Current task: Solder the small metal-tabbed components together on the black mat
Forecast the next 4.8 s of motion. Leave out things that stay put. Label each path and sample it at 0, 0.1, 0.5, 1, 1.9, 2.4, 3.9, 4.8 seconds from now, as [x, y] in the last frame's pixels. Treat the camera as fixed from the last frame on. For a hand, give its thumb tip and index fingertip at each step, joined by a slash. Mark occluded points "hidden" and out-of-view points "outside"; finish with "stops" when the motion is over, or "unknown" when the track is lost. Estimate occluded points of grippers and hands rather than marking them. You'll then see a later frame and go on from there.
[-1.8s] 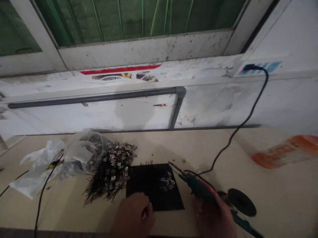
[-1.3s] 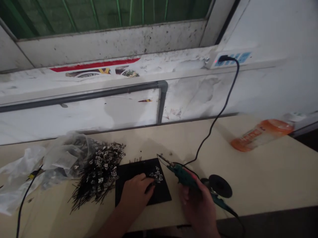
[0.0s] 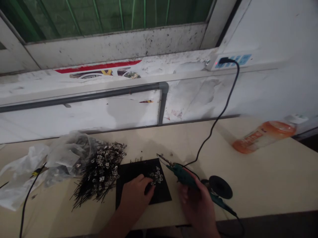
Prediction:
small metal tab component: hidden hidden hidden [160, 183] [144, 191] [139, 193] stops
left hand: [150, 185]/[152, 182] [153, 184]/[154, 183] [153, 180]/[156, 180] [158, 186]/[160, 185] [143, 194]/[144, 188] [135, 194]/[136, 190] [120, 206]/[123, 197] [122, 199]/[123, 212]

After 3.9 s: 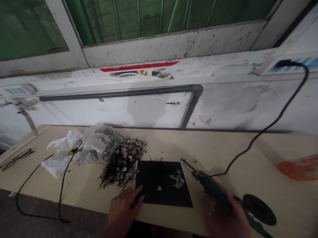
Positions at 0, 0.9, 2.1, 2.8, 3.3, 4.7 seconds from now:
green soldering gun with solder spool: [220, 193] [220, 193] [222, 207] [214, 216] stops
left hand: [139, 196]/[142, 188] [142, 189]/[143, 201] [144, 193]/[148, 193] [151, 192]/[151, 198] stops
right hand: [225, 190]/[215, 184] [224, 189]/[213, 182] [216, 196]/[208, 191] [196, 203]/[193, 199] stops

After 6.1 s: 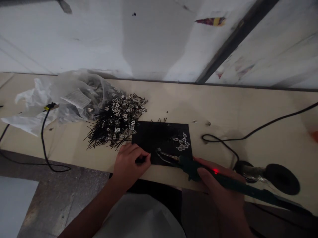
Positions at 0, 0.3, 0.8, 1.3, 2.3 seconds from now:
green soldering gun with solder spool: [215, 178] [215, 178] [215, 178] [218, 178] [228, 169]
right hand: [195, 166]/[194, 160] [195, 165]/[195, 159] [195, 165]/[194, 160] [200, 165]/[199, 160] [223, 159]/[211, 151]

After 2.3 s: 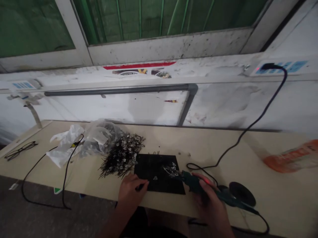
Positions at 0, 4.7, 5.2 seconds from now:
green soldering gun with solder spool: [205, 187] [204, 180] [203, 181]
right hand: [198, 177]/[193, 174] [205, 172]/[198, 168] [205, 172]/[198, 168]

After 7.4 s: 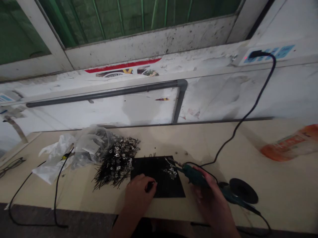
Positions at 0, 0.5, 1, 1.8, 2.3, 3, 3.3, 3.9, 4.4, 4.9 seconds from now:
green soldering gun with solder spool: [206, 182] [207, 182] [207, 182] [206, 187] [206, 192] [203, 200] [201, 203] stops
left hand: [152, 183]/[154, 182] [153, 181]/[153, 179] [151, 170]/[152, 171] [141, 190]/[140, 196] [138, 192]/[140, 193] [143, 188]/[144, 191] [143, 186]/[145, 186] stops
right hand: [205, 174]/[195, 168] [206, 174]/[195, 169] [206, 175]/[196, 169] [207, 179]/[197, 175] [204, 182]/[196, 178] [191, 189]/[188, 184] [187, 192]/[185, 189] [186, 194]/[186, 191] stops

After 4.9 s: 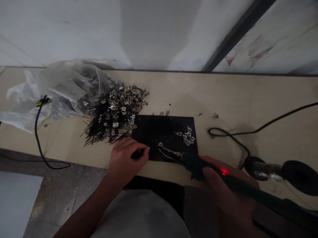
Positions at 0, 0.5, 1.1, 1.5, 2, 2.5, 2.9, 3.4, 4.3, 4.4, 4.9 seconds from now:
green soldering gun with solder spool: [224, 180] [224, 179] [224, 179] [224, 179] [224, 179] [232, 173] [225, 166] [221, 164] [251, 157] stops
small metal tab component: [160, 144] [160, 144] [160, 144] [160, 144] [160, 144] [159, 145] [157, 147] [126, 136] hidden hidden hidden
left hand: [146, 147]/[146, 150] [146, 147]/[147, 149] [146, 147]/[147, 149] [146, 147]/[147, 149] [145, 146]/[147, 149] [144, 147]/[145, 150] [142, 148]/[144, 149] [115, 146]/[116, 141] [170, 143]/[171, 137] [172, 140]/[173, 136] [175, 134]/[175, 134]
right hand: [201, 162]/[200, 157] [200, 163]/[200, 158] [200, 163]/[202, 158] [200, 164]/[201, 158] [200, 163]/[201, 158] [216, 158]/[212, 153] [216, 156]/[209, 148] [214, 156]/[208, 146] [261, 149]/[232, 137] stops

